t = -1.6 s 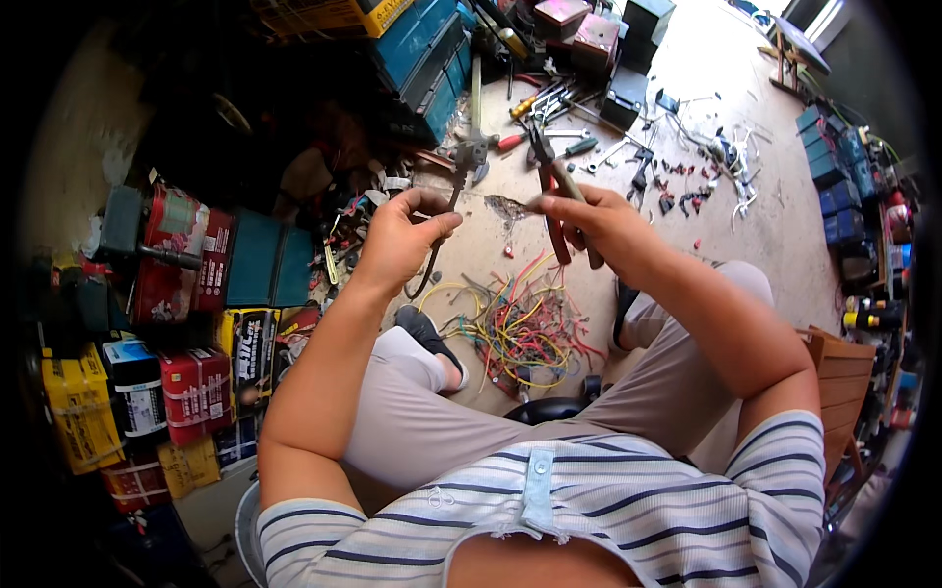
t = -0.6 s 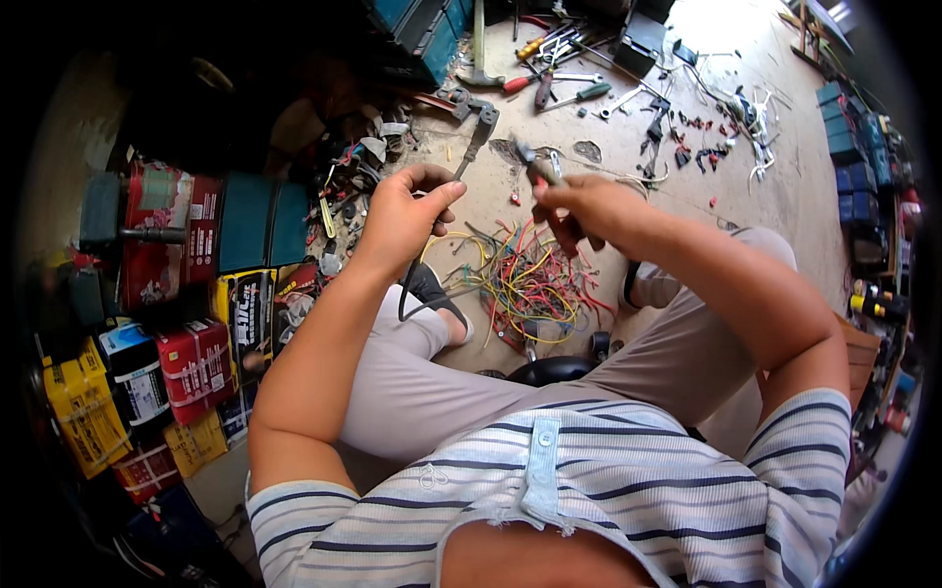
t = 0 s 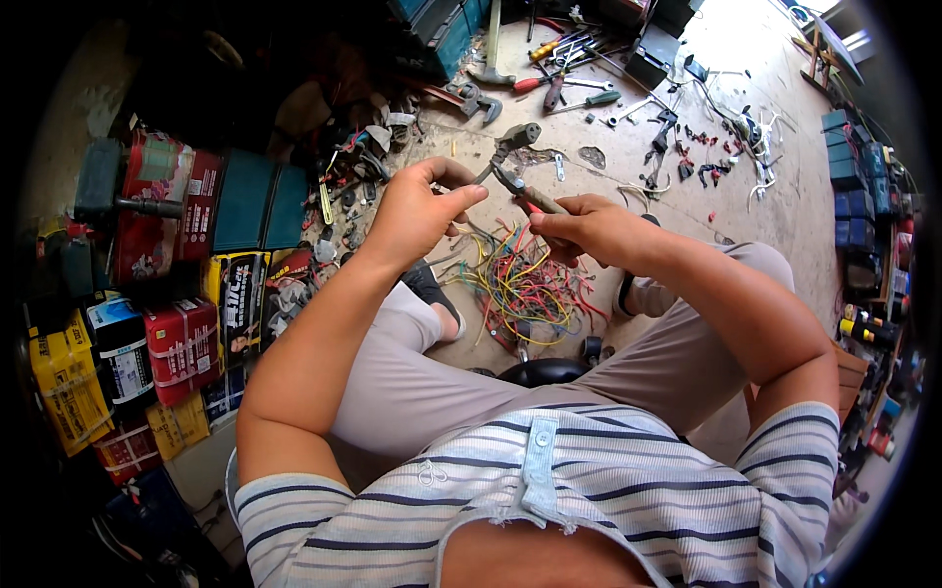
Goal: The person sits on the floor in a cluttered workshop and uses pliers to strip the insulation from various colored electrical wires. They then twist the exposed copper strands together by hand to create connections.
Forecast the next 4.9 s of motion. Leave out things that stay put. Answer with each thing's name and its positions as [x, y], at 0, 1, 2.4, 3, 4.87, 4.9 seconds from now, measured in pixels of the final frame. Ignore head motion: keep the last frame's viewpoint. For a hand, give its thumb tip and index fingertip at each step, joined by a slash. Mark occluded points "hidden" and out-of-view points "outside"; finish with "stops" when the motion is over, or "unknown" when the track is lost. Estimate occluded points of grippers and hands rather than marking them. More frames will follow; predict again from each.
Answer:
red-handled pliers: [530, 197] [535, 217] [538, 208] [557, 221] [556, 238] [556, 238]
dark sheathed power cable: [477, 179] [512, 190] [479, 237] [525, 180] [516, 209] [515, 208]
left hand: [484, 194]/[476, 190] [528, 183]/[519, 154] [508, 165]/[519, 203] [543, 117]/[559, 168] [551, 149]/[541, 185] [551, 148]/[541, 185]
right hand: [531, 217]/[547, 243] [539, 241]/[557, 239] [560, 211]/[576, 209] [551, 256]/[574, 266] [553, 276]/[577, 280] [553, 276]/[577, 281]

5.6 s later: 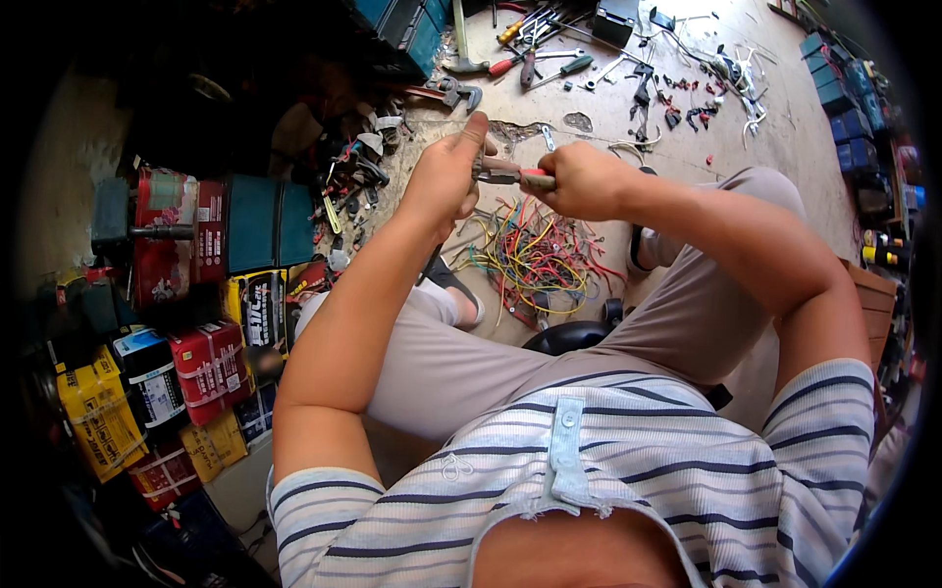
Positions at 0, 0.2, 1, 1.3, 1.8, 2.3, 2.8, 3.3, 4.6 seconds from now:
red-handled pliers: [518, 175] [511, 166] [531, 184] [529, 187] [536, 189] [534, 190] [540, 183] [533, 192] [640, 90]
dark sheathed power cable: [475, 175] [464, 221] [475, 196] [478, 200] [484, 207] [489, 209] [491, 181] [476, 240] [482, 208]
left hand: [480, 113]/[492, 153] [465, 124]/[486, 161] [465, 102]/[506, 141] [472, 106]/[511, 142] [481, 113]/[520, 145] [495, 121]/[527, 141] [493, 111]/[496, 136] [472, 139]/[493, 174] [386, 87]/[460, 106]
right hand: [530, 193]/[551, 194] [548, 169]/[553, 164] [541, 211]/[553, 202] [540, 216]/[547, 201] [546, 219]/[558, 202] [547, 216]/[561, 204] [542, 207]/[566, 204] [553, 182]/[563, 166] [619, 90]/[632, 114]

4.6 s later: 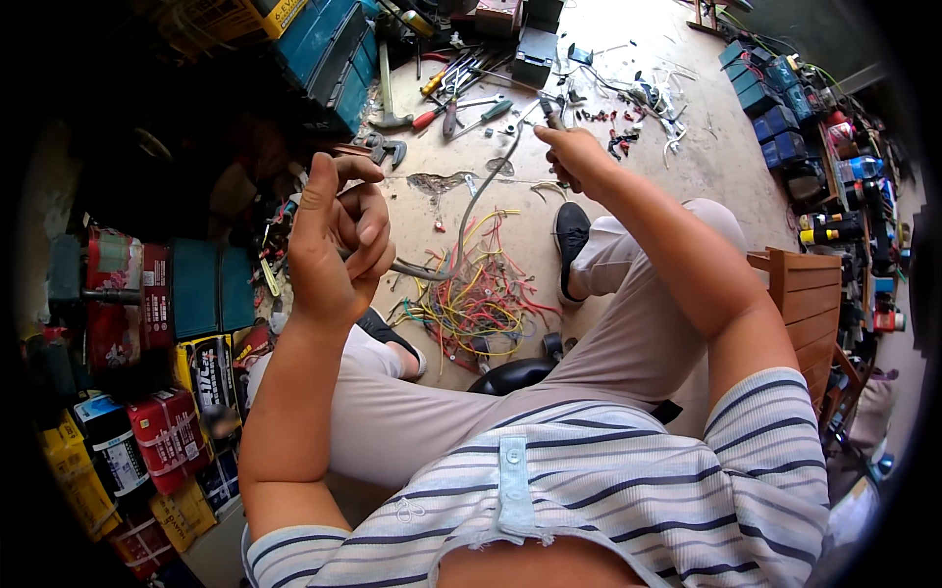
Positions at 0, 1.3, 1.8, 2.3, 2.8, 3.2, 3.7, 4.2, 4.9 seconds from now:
red-handled pliers: [556, 129] [498, 188] [463, 172] [431, 225] [524, 158] [537, 197] [528, 203] stops
dark sheathed power cable: [405, 268] [286, 156] [242, 175] [225, 191] [268, 241] [277, 192] [337, 154] [384, 135] [383, 176]
left hand: [311, 157]/[379, 171] [302, 159]/[317, 149] [242, 177]/[263, 169] [230, 201]/[250, 192] [223, 208]/[240, 187] [288, 190]/[299, 177] [334, 171]/[351, 163] [383, 152]/[397, 144] [357, 93]/[373, 82]
right hand: [535, 132]/[549, 154] [507, 204]/[513, 210] [469, 173]/[477, 177] [439, 235]/[441, 225] [526, 166]/[534, 156] [537, 205]/[551, 194] [387, 108]/[370, 91] [395, 79]/[391, 94] [384, 88]/[371, 85]

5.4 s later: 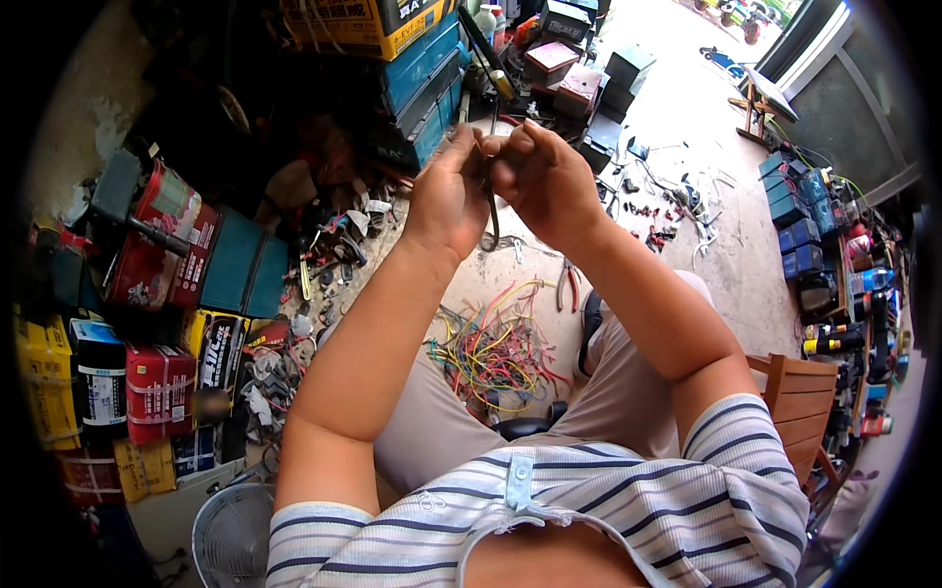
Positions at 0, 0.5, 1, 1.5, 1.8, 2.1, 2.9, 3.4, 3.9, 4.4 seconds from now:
dark sheathed power cable: [493, 215] [519, 246] [527, 281] [441, 268] [417, 239] [398, 244] [336, 301] [344, 283] [265, 256] [338, 230]
thin gray wire: hidden hidden hidden [549, 249] [554, 271] [558, 294] [572, 394] [676, 283] [589, 307] [506, 326]
left hand: [465, 125]/[485, 144] [470, 153]/[481, 192] [471, 236]/[463, 271] [346, 237]/[338, 262] [338, 201]/[340, 215] [331, 172]/[326, 178] [236, 279]/[229, 280] [232, 296]/[223, 303] [213, 231]/[216, 238] [249, 171]/[257, 180]
right hand: [531, 123]/[522, 142] [556, 145]/[573, 183] [559, 226]/[594, 265] [615, 188]/[635, 221] [560, 195]/[550, 247] [445, 325]/[454, 326] [693, 459]/[711, 448] [870, 225]/[875, 259] [865, 151]/[866, 174] [520, 317]/[524, 324]

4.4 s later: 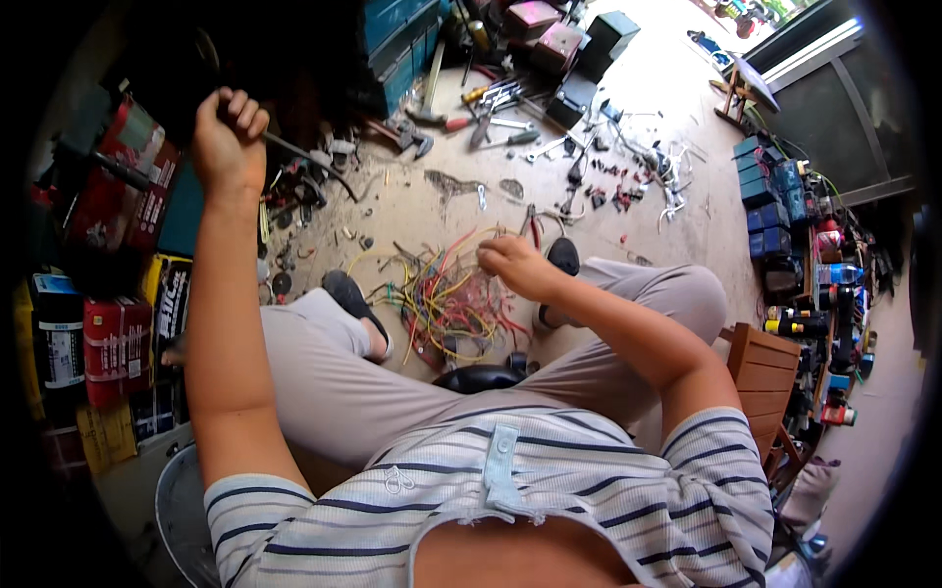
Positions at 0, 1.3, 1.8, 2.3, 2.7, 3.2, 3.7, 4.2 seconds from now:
dark sheathed power cable: [302, 153] [431, 231] [405, 170] [273, 147] [312, 121] [332, 161] [418, 157] [491, 74]
thin red wire: hidden hidden [435, 176] [608, 146] [588, 115] [506, 186] hidden hidden
left hand: [219, 92]/[227, 100] [474, 174]/[484, 180] [352, 97]/[366, 101] [173, 151]/[168, 156] [191, 152]/[184, 153] [269, 74]/[268, 82] [324, 47]/[344, 48] [442, 108]/[456, 129]
right hand: [483, 255]/[486, 264] [519, 117]/[500, 120] [470, 190]/[465, 189] [686, 174]/[686, 173] [757, 169]/[760, 174] [606, 195]/[605, 179] [390, 232]/[374, 238] [487, 102]/[462, 112]

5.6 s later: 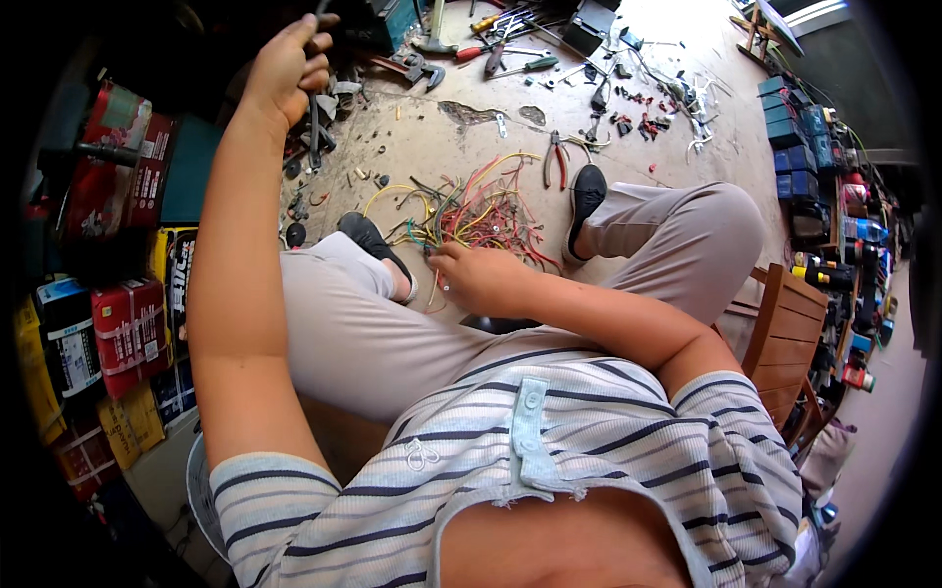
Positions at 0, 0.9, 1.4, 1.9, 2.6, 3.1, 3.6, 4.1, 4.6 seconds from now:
dirty gray work glove: hidden hidden hidden hidden [305, 141] [332, 134] [467, 129] [497, 131] [359, 249]
left hand: [313, 21]/[334, 24] [327, 46]/[334, 38] [278, 103]/[281, 111] [303, 134]/[299, 125] [277, 142]/[293, 129] [312, 127]/[323, 124] [441, 130]/[465, 115] [385, 129]/[363, 103] [356, 236]/[366, 233]
right hand: [443, 292]/[439, 269] [638, 72]/[624, 65] [587, 72]/[581, 72] [548, 126]/[534, 113] [543, 134]/[532, 119] [529, 136]/[519, 123] [496, 128]/[488, 110] [515, 121]/[529, 118] [506, 135]/[494, 121]

